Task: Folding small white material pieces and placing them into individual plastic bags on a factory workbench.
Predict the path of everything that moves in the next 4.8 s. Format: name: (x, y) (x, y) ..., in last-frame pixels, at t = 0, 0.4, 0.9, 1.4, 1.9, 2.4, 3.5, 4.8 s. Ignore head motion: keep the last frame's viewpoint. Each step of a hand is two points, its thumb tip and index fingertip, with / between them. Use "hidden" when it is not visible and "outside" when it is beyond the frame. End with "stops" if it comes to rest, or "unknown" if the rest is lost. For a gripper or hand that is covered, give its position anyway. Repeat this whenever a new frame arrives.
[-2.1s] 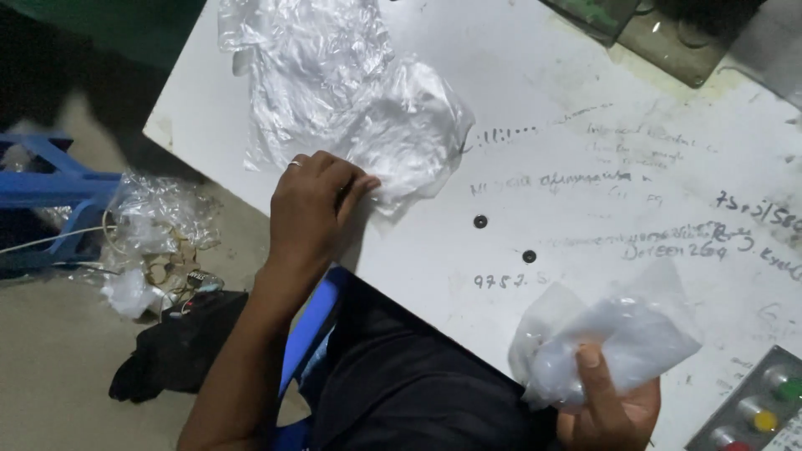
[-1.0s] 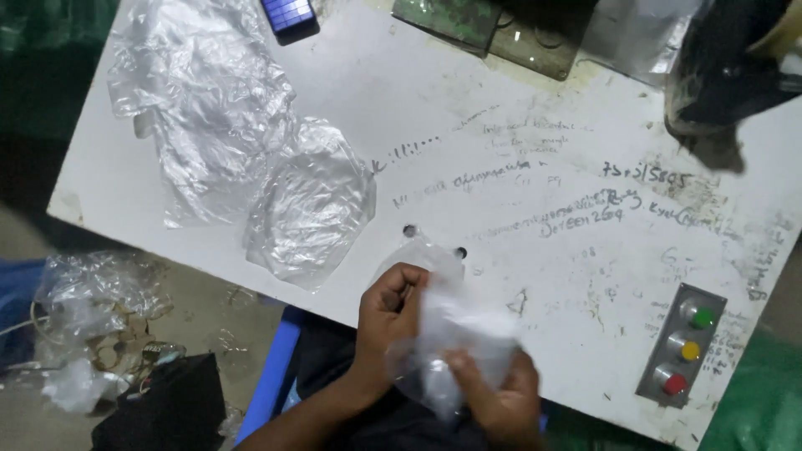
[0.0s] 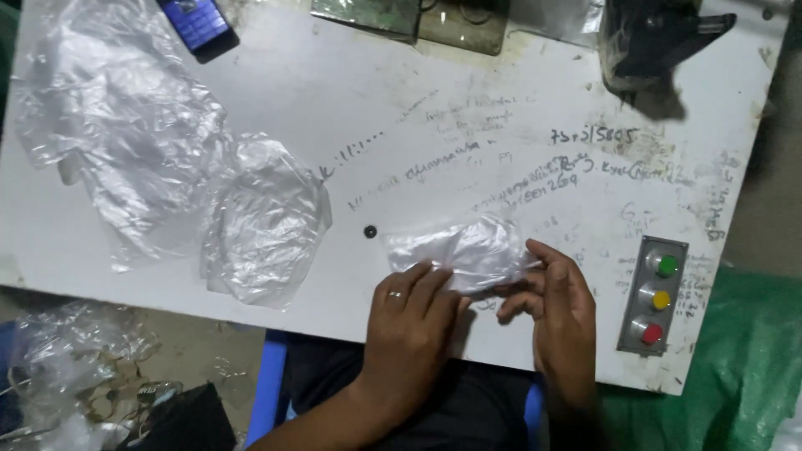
folded bundle of white plastic sheets: (466, 253) (462, 243) (443, 310) (421, 312) (430, 371) (435, 332) (422, 400) (501, 303)
small clear plastic bag: (454, 252) (452, 242) (445, 292) (423, 293) (430, 364) (435, 315) (422, 398) (501, 303)
left hand: (470, 298)/(459, 298) (453, 278)/(455, 250) (432, 278)/(431, 276) (412, 286)/(412, 281) (421, 317)/(410, 318) (411, 303)/(421, 294) (417, 348)/(403, 348) (490, 321)/(482, 323)
right hand: (547, 265)/(528, 246) (470, 270)/(482, 268) (443, 340)/(460, 297) (420, 366)/(421, 321) (443, 337)/(449, 316) (434, 345)/(444, 311) (499, 284)/(505, 264) (508, 301)/(509, 330)

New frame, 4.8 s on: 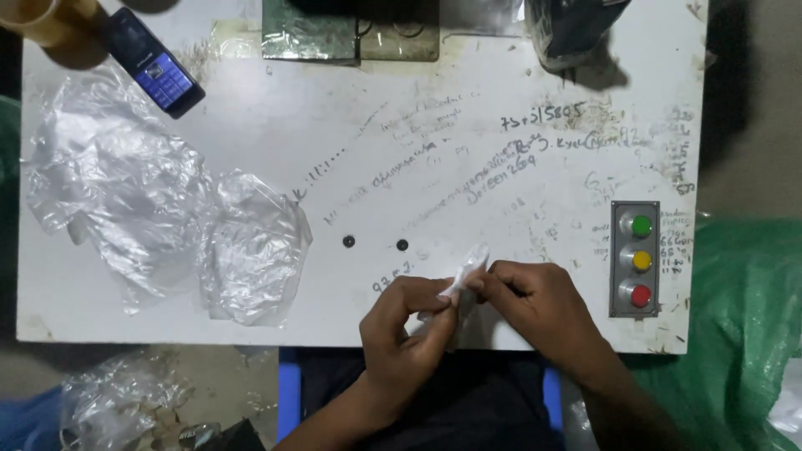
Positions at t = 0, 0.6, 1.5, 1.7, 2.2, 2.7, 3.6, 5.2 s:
folded bundle of white plastic sheets: (464, 286) (446, 290) hidden hidden hidden hidden hidden hidden
small clear plastic bag: (464, 286) (446, 290) hidden hidden hidden hidden hidden hidden
small pile of clear plastic bags: (252, 248) (252, 248) (237, 239) (138, 190) (113, 182) (113, 182) (113, 182) hidden
left hand: (453, 302)/(444, 305) (443, 302)/(428, 276) (204, 215)/(190, 228) (89, 190)/(86, 200) (273, 115)/(255, 107) (390, 92)/(380, 95) (374, 101)/(358, 89) outside
right hand: (471, 282)/(481, 311) (474, 295)/(477, 274) (646, 267)/(647, 262) (625, 206)/(626, 200) (417, 160)/(413, 169) (437, 147)/(429, 154) (448, 146)/(441, 147) (534, 85)/(577, 73)

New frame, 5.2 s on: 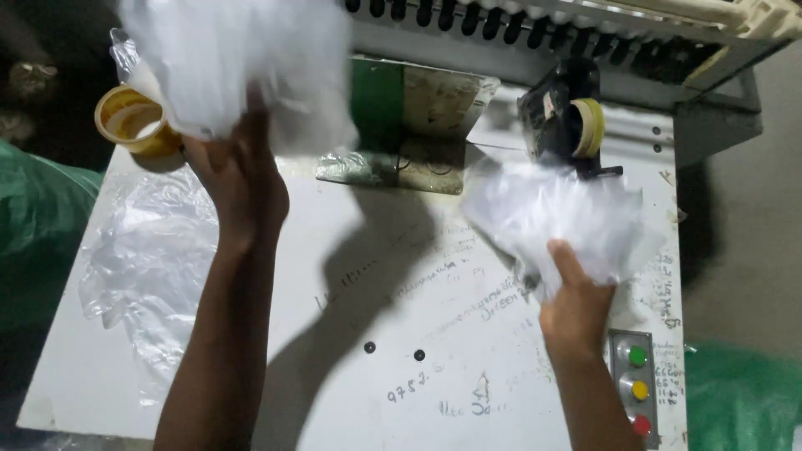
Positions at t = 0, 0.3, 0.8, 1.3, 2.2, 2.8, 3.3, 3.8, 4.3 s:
stack of translucent white plastic sheets: (560, 225) (598, 307) outside (478, 439) (515, 394) (516, 400) (501, 415) (493, 422) (448, 420)
stack of translucent white plastic sheets: (244, 63) (411, 313) (395, 304) stops
small clear plastic bag: hidden hidden hidden hidden hidden hidden (237, 306) (252, 328) (401, 422)
left hand: (260, 114)/(257, 78) (403, 280)/(395, 249) outside outside/(370, 445) unknown
right hand: (551, 231)/(584, 222) (591, 319)/(623, 286) outside outside (495, 409)/(513, 380) (500, 411)/(520, 381) (483, 427)/(503, 391) (479, 431)/(499, 403) (446, 438)/(456, 411)

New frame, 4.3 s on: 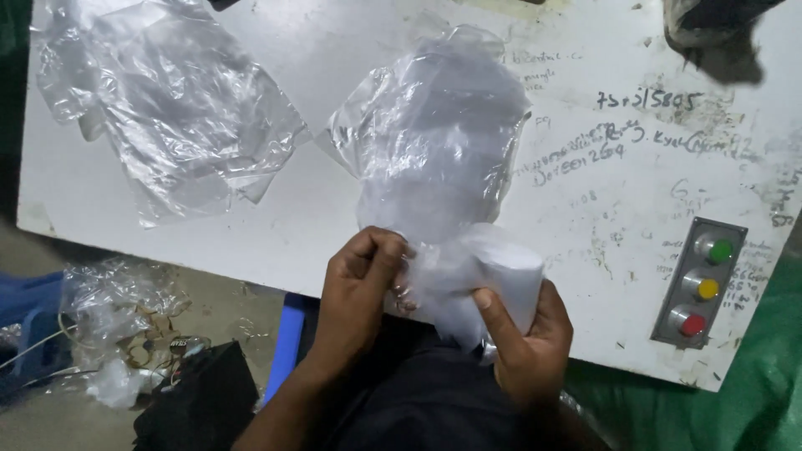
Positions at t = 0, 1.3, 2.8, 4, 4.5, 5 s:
stack of translucent white plastic sheets: (486, 282) (556, 279) (523, 301) (542, 302) (593, 209) (588, 197)
small clear plastic bag: (432, 273) (547, 276) (526, 292) (542, 302) (593, 209) (588, 197)
left hand: (399, 240)/(410, 264) (533, 300)/(555, 264) (505, 259)/(517, 256) (541, 289)/(535, 280) (597, 251)/(594, 262) (606, 252)/(602, 258)
right hand: (481, 299)/(496, 275) (560, 298)/(573, 285) (531, 292)/(540, 268) (566, 287)/(571, 271) outside (711, 196)/(694, 236)

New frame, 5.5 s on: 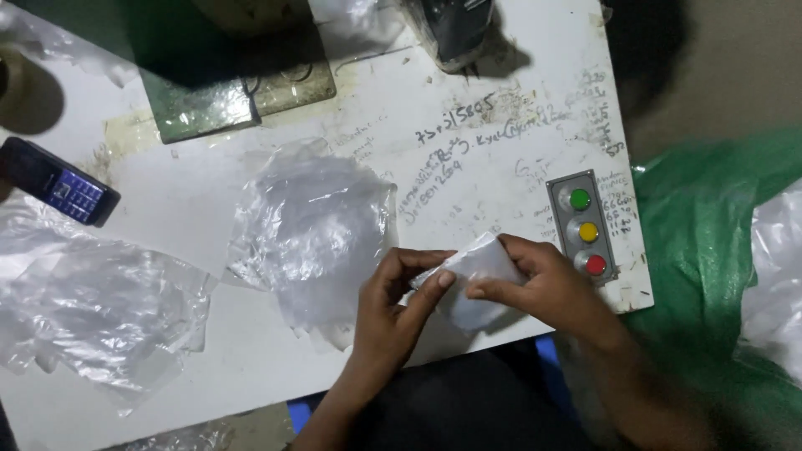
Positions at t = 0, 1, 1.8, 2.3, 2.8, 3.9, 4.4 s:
stack of translucent white plastic sheets: (316, 241) (409, 344) (405, 351) (458, 279) (492, 295) (424, 352) (405, 351)
small clear plastic bag: hidden hidden hidden (168, 311) (266, 326) (319, 365) (342, 342)
left hand: (445, 273)/(432, 269) (369, 393)/(390, 370) (377, 360)/(379, 355) (212, 309)/(175, 319) (268, 339)/(282, 329) (329, 371)/(335, 375) (370, 340)/(367, 353)
right hand: (478, 288)/(484, 266) (443, 374)/(418, 342) (387, 405)/(392, 349) (413, 306)/(426, 284) (423, 306)/(419, 329) (402, 386)/(392, 337) (410, 378)/(382, 348)

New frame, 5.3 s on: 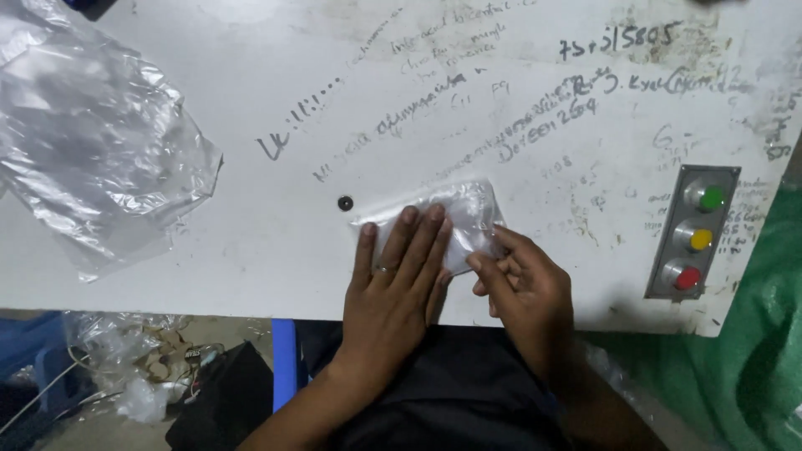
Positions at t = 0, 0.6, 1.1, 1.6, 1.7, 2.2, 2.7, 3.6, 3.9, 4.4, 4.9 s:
stack of translucent white plastic sheets: (441, 228) (435, 286) (426, 298) (437, 319) (434, 322) (429, 335) (379, 260) (502, 261) (463, 233) (644, 271) hidden
small clear plastic bag: (429, 228) (436, 267) (426, 294) (437, 311) (434, 315) (429, 330) (379, 260) (502, 261) (463, 233) (644, 271) hidden
left hand: (452, 266)/(451, 221) (425, 256)/(423, 251) (401, 271)/(395, 269) (420, 289)/(425, 281) (407, 283)/(416, 280) (410, 287)/(403, 285) (374, 319)/(377, 321) (482, 290)/(470, 296) (475, 248)/(444, 220) (448, 264)/(435, 232) (465, 251)/(459, 237)
right hand: (474, 263)/(483, 233) (440, 333)/(445, 281) (440, 325)/(456, 286) (443, 303)/(455, 258) (451, 293)/(447, 273) (436, 285)/(440, 263) outside (503, 271)/(523, 255) (473, 230)/(509, 180) (650, 279)/(677, 270) outside

